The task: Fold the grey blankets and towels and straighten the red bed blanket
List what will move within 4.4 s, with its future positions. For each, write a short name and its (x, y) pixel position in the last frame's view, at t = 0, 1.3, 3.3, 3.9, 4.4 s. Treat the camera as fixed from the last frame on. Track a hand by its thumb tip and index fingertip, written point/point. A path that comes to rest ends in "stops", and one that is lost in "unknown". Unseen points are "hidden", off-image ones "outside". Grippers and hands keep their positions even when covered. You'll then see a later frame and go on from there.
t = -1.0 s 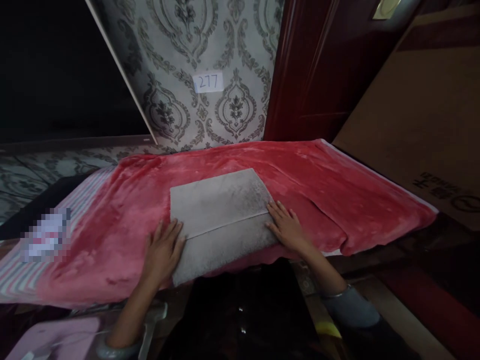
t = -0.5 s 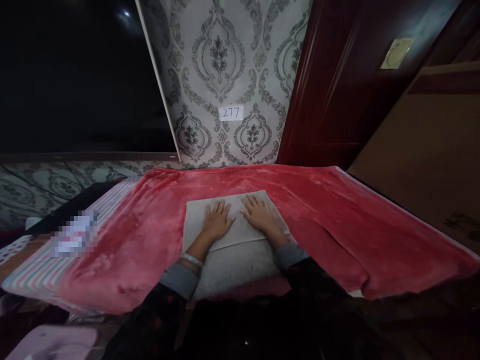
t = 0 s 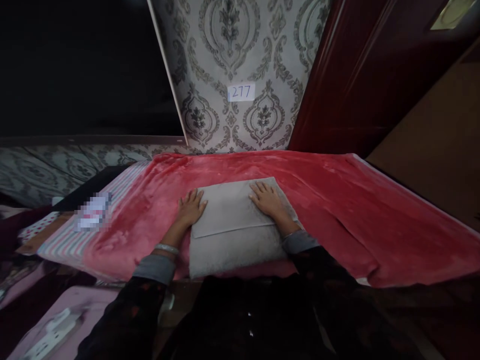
left hand: (205, 201)/(202, 192) (187, 252)/(199, 229) (213, 189)/(210, 184) (223, 202)/(221, 190) (223, 191)/(220, 184)
right hand: (250, 195)/(251, 185) (304, 231)/(296, 210) (281, 193)/(280, 190) (253, 208)/(257, 195) (255, 194)/(257, 185)

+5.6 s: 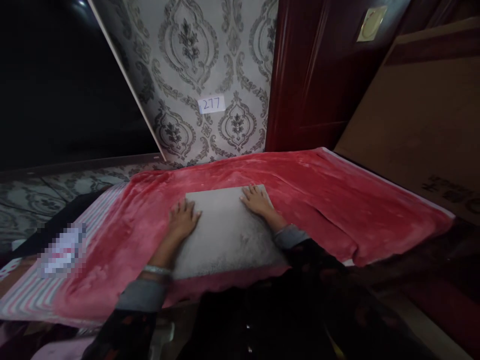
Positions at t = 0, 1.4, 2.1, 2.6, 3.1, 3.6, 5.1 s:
left hand: (198, 212)/(193, 204) (210, 236)/(207, 220) (209, 236)/(206, 220) (226, 241)/(223, 223) (213, 243)/(207, 226) (190, 245)/(186, 231) (205, 214)/(198, 204)
right hand: (241, 199)/(243, 190) (286, 259)/(285, 256) (295, 261)/(296, 264) (262, 233)/(253, 215) (255, 236)/(248, 219) (254, 237)/(248, 222) (248, 207)/(248, 196)

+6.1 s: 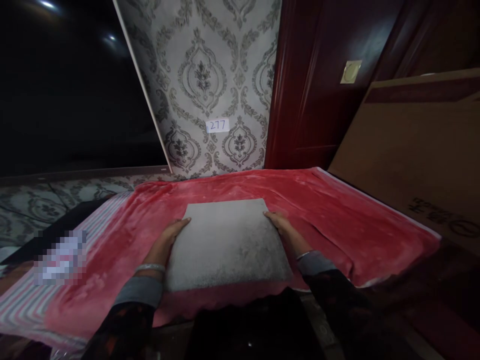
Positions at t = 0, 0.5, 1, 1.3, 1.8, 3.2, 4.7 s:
grey towel: (228, 242) (228, 231) (231, 242) (230, 244) (228, 245) (233, 239) (233, 242)
left hand: (194, 219)/(190, 225) (185, 213)/(186, 216) (194, 236)/(194, 241) (195, 235)/(190, 229) (210, 229)/(204, 215) (234, 253)/(229, 233) (220, 256)/(213, 238)
right hand: (262, 212)/(260, 218) (259, 188)/(256, 190) (253, 203)/(253, 200) (256, 201)/(257, 203) (246, 198)/(245, 190) (250, 231)/(248, 217) unknown

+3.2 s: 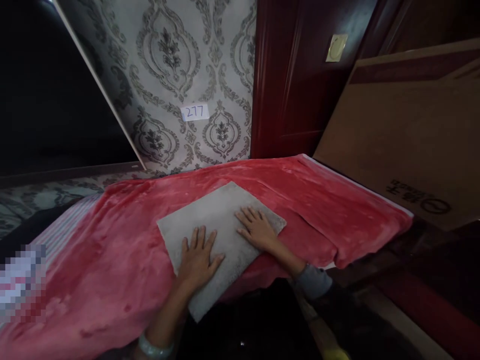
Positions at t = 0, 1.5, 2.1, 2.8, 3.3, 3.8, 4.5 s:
grey towel: (219, 238) (219, 241) (216, 226) (241, 202) (430, 225) hidden outside
left hand: (220, 253)/(214, 232) (206, 258)/(197, 239) (176, 242)/(153, 233) (193, 208)/(211, 194) (311, 211)/(321, 196) outside outside

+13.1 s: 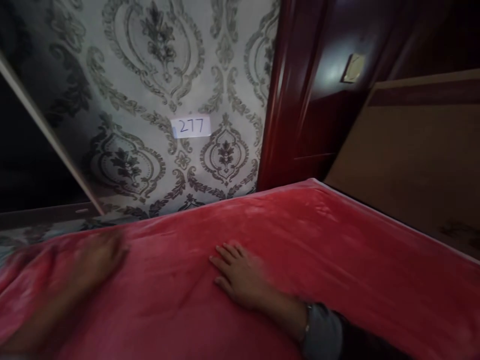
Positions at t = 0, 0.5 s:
left hand: (139, 246)/(138, 240) (203, 257)/(199, 239)
right hand: (213, 280)/(207, 259) (301, 209)/(295, 200)

